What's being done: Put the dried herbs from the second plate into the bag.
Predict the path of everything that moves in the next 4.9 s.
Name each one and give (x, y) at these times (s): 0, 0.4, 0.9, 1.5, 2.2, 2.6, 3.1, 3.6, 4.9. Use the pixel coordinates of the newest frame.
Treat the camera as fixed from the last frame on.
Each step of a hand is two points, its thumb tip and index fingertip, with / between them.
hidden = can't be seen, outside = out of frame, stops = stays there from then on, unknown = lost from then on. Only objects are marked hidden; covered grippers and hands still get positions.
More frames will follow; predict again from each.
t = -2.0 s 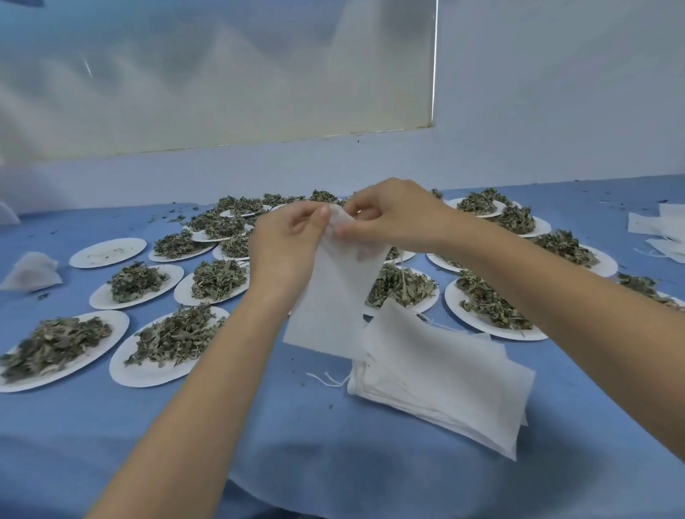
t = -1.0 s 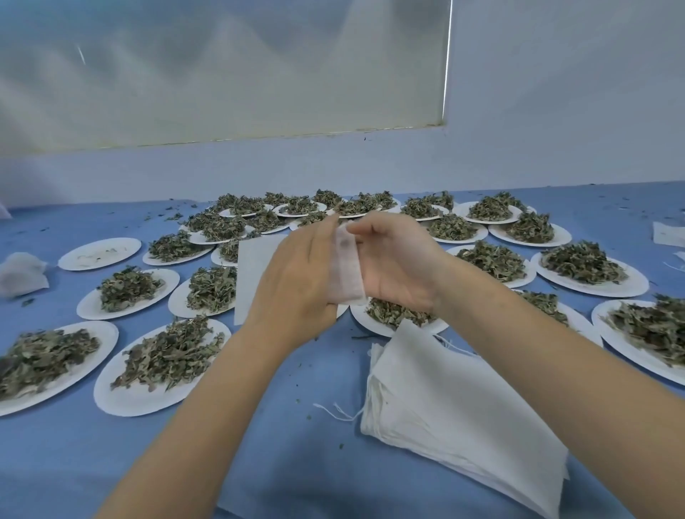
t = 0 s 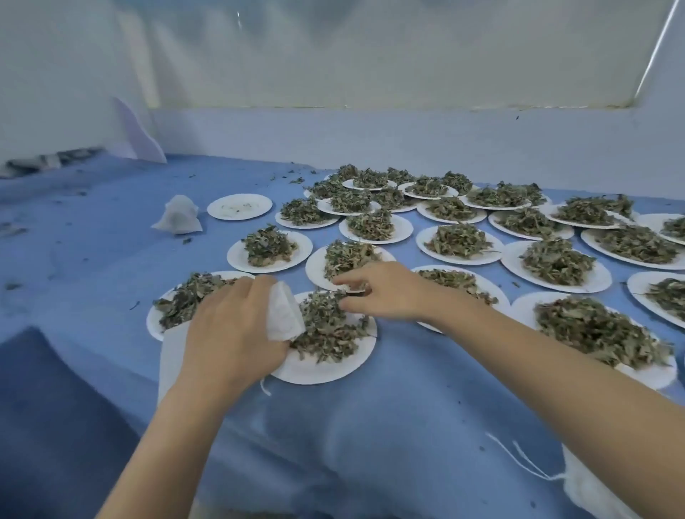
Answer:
small white drawstring bag: (270, 317) (270, 318) (279, 307) (296, 297) (277, 306) (281, 308) (289, 300) (268, 297) (305, 300)
bunch of dried green herbs: (326, 326) (320, 329) (317, 312) (326, 317) (322, 327) (324, 329) (326, 321) (316, 326) (340, 320)
left hand: (262, 345)/(263, 304) (270, 339)/(266, 299) (291, 314)/(275, 288) (309, 302)/(291, 280) (286, 312)/(274, 283) (278, 316)/(275, 289) (299, 309)/(287, 279) (285, 305)/(271, 282) (316, 307)/(302, 297)
right hand: (337, 302)/(329, 279) (313, 318)/(310, 302) (319, 271)/(312, 266) (307, 296)/(301, 268) (337, 302)/(311, 287) (319, 300)/(323, 303) (306, 280)/(313, 284) (307, 315)/(297, 293) (314, 300)/(309, 295)

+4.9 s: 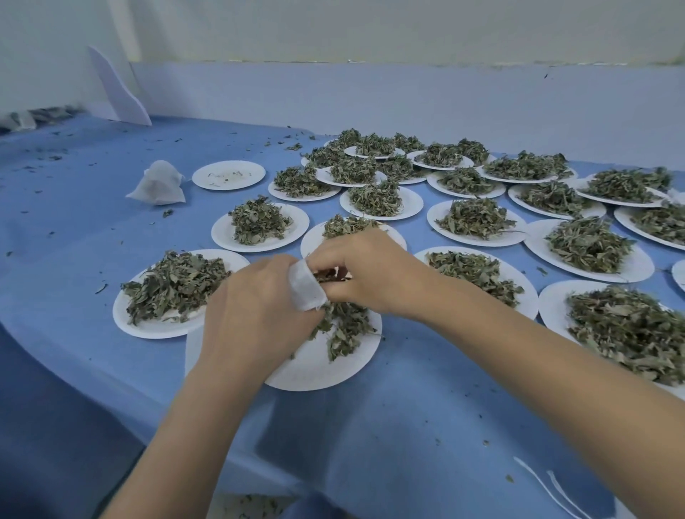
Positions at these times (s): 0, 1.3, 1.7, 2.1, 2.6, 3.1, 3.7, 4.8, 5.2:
small white drawstring bag: (300, 289) (323, 286) (316, 278) (312, 274) (294, 288) (282, 289) (295, 280) (270, 289) (264, 286)
bunch of dried green herbs: (342, 321) (349, 324) (349, 320) (346, 319) (331, 321) (319, 312) (324, 315) (307, 314) (301, 312)
left hand: (313, 296)/(297, 285) (323, 289)/(326, 250) (323, 296)/(309, 258) (314, 298)/(307, 239) (289, 305)/(286, 267) (273, 307)/(270, 274) (327, 299)/(298, 269) (267, 307)/(262, 269) (257, 306)/(256, 267)
right hand: (311, 289)/(304, 282) (330, 286)/(323, 302) (322, 270)/(297, 265) (310, 270)/(294, 276) (344, 337)/(325, 284) (334, 286)/(329, 278) (305, 272)/(277, 265) (298, 346)/(296, 292) (310, 312)/(311, 304)

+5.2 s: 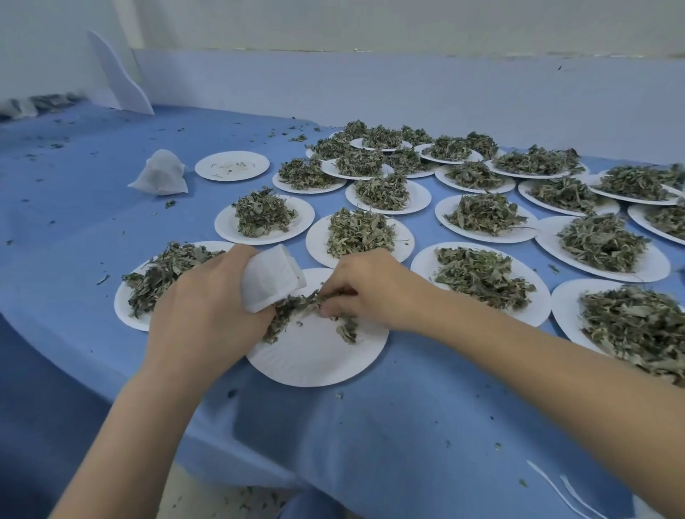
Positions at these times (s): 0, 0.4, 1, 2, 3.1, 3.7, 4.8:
small white drawstring bag: (269, 279) (287, 287) (293, 267) (300, 265) (256, 247) (264, 249) (289, 286)
bunch of dried green herbs: (306, 307) (318, 277) (304, 269) hidden (326, 315) (332, 324) (322, 267)
left hand: (261, 300)/(261, 260) (292, 305)/(283, 267) (332, 279)/(305, 263) (340, 274)/(300, 271) (270, 260)/(251, 253) (279, 261)/(262, 255) (294, 303)/(275, 265)
right hand: (316, 307)/(317, 299) (316, 277)/(310, 277) (310, 272)/(279, 270) (306, 279)/(289, 285) (291, 314)/(295, 293) (305, 325)/(296, 301) (325, 259)/(314, 261)

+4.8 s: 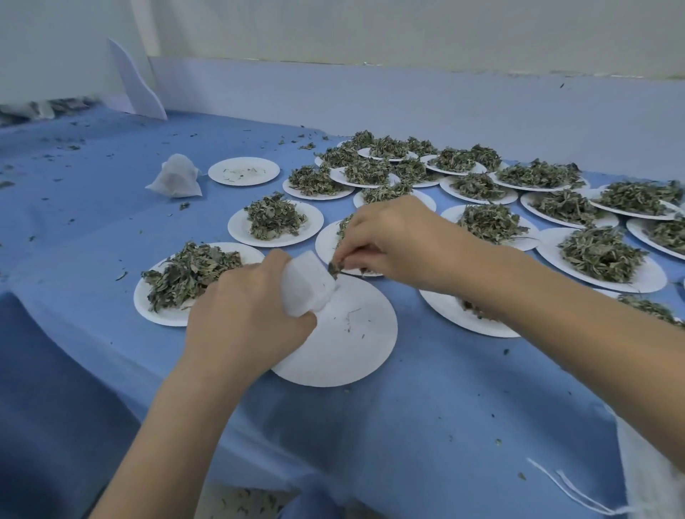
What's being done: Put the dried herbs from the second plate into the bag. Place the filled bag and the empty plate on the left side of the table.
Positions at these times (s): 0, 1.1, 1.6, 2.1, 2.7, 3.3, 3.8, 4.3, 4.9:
small white drawstring bag: (303, 286) (325, 252) (313, 251) (302, 265) (283, 132) (216, 109) (197, 151) (183, 153) (204, 171)
white paper plate: (331, 331) (331, 331) (331, 331) (337, 331) (311, 259) (268, 150) (243, 167) stops
left hand: (306, 302)/(290, 265) (368, 269)/(339, 222) (328, 266)/(312, 243) (316, 283)/(285, 246) (296, 147)/(270, 122) (228, 124)/(206, 114) (210, 168)/(176, 143) (219, 151)/(213, 141) (405, 227)/(419, 227)
right hand: (338, 261)/(326, 262) (345, 223)/(301, 226) (358, 221)/(344, 212) (320, 395)/(341, 267) (316, 303)/(319, 191) (250, 167)/(290, 112) (217, 176)/(261, 140) (232, 167)/(250, 131) (407, 258)/(405, 191)

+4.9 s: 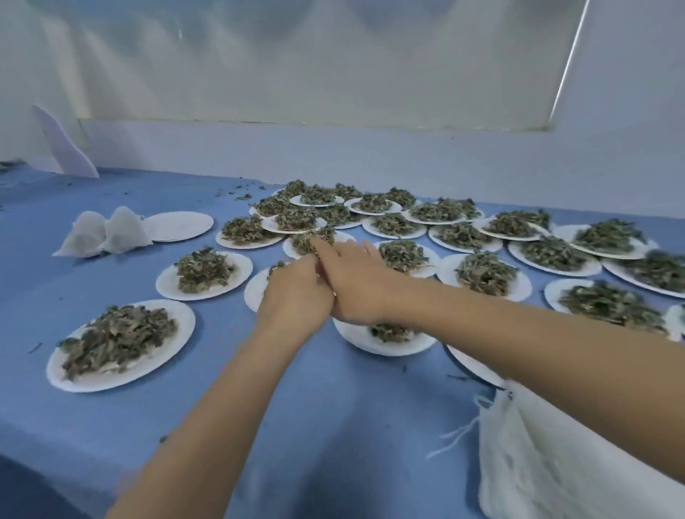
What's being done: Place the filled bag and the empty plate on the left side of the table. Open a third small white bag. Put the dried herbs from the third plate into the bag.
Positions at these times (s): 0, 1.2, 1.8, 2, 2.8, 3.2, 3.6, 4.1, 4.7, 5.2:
small white drawstring bag: (583, 460) (550, 386) (464, 322) (457, 289) (382, 277) (347, 293) (365, 272) (352, 292) (374, 295) (373, 286)
bunch of dried green herbs: (390, 331) (390, 331) (390, 331) (390, 331) (390, 331) (390, 331) (400, 315) (400, 309) (408, 312) (410, 310)
left hand: (312, 274)/(326, 272) (500, 278)/(495, 295) (496, 230)/(502, 235) (477, 221)/(473, 222) (359, 297)/(365, 254) (349, 303)/(346, 267) (363, 286)/(360, 258) (350, 306)/(351, 274) (375, 301)/(368, 278) (386, 295)/(363, 279)
right hand: (317, 300)/(312, 242) (514, 305)/(524, 296) (458, 258)/(521, 294) (455, 246)/(479, 281) (404, 233)/(386, 256) (381, 307)/(386, 273) (391, 295)/(387, 283) (402, 291)/(398, 282) (388, 283)/(371, 273) (393, 279)/(371, 271)

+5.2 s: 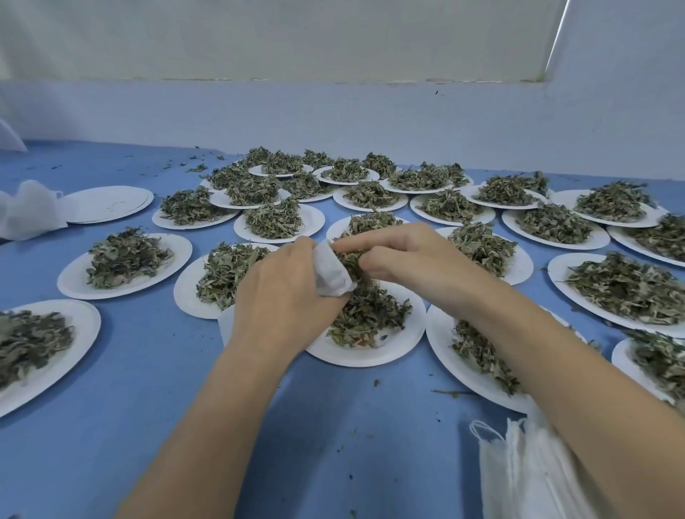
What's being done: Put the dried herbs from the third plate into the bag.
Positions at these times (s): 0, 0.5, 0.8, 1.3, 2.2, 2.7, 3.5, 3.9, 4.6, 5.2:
small white drawstring bag: (329, 271) (344, 277) (337, 275) (347, 271) (317, 273) (306, 277) (332, 274) (341, 274) (346, 289) (303, 267)
bunch of dried green herbs: (366, 308) (369, 319) (370, 315) (374, 318) (361, 310) (358, 305) (368, 317) (368, 321) (370, 327) (356, 313)
left hand: (346, 282)/(317, 261) (359, 284)/(337, 267) (342, 277)/(326, 243) (355, 289)/(339, 232) (313, 288)/(302, 252) (297, 294)/(289, 254) (352, 287)/(321, 261) (351, 288)/(329, 261) (358, 297)/(346, 257) (281, 285)/(269, 270)
right hand: (353, 261)/(321, 251) (339, 272)/(337, 232) (344, 274)/(339, 229) (350, 270)/(336, 192) (346, 318)/(346, 260) (354, 269)/(355, 255) (342, 281)/(333, 243) (344, 274)/(341, 246) (339, 302)/(344, 316) (347, 278)/(343, 261)

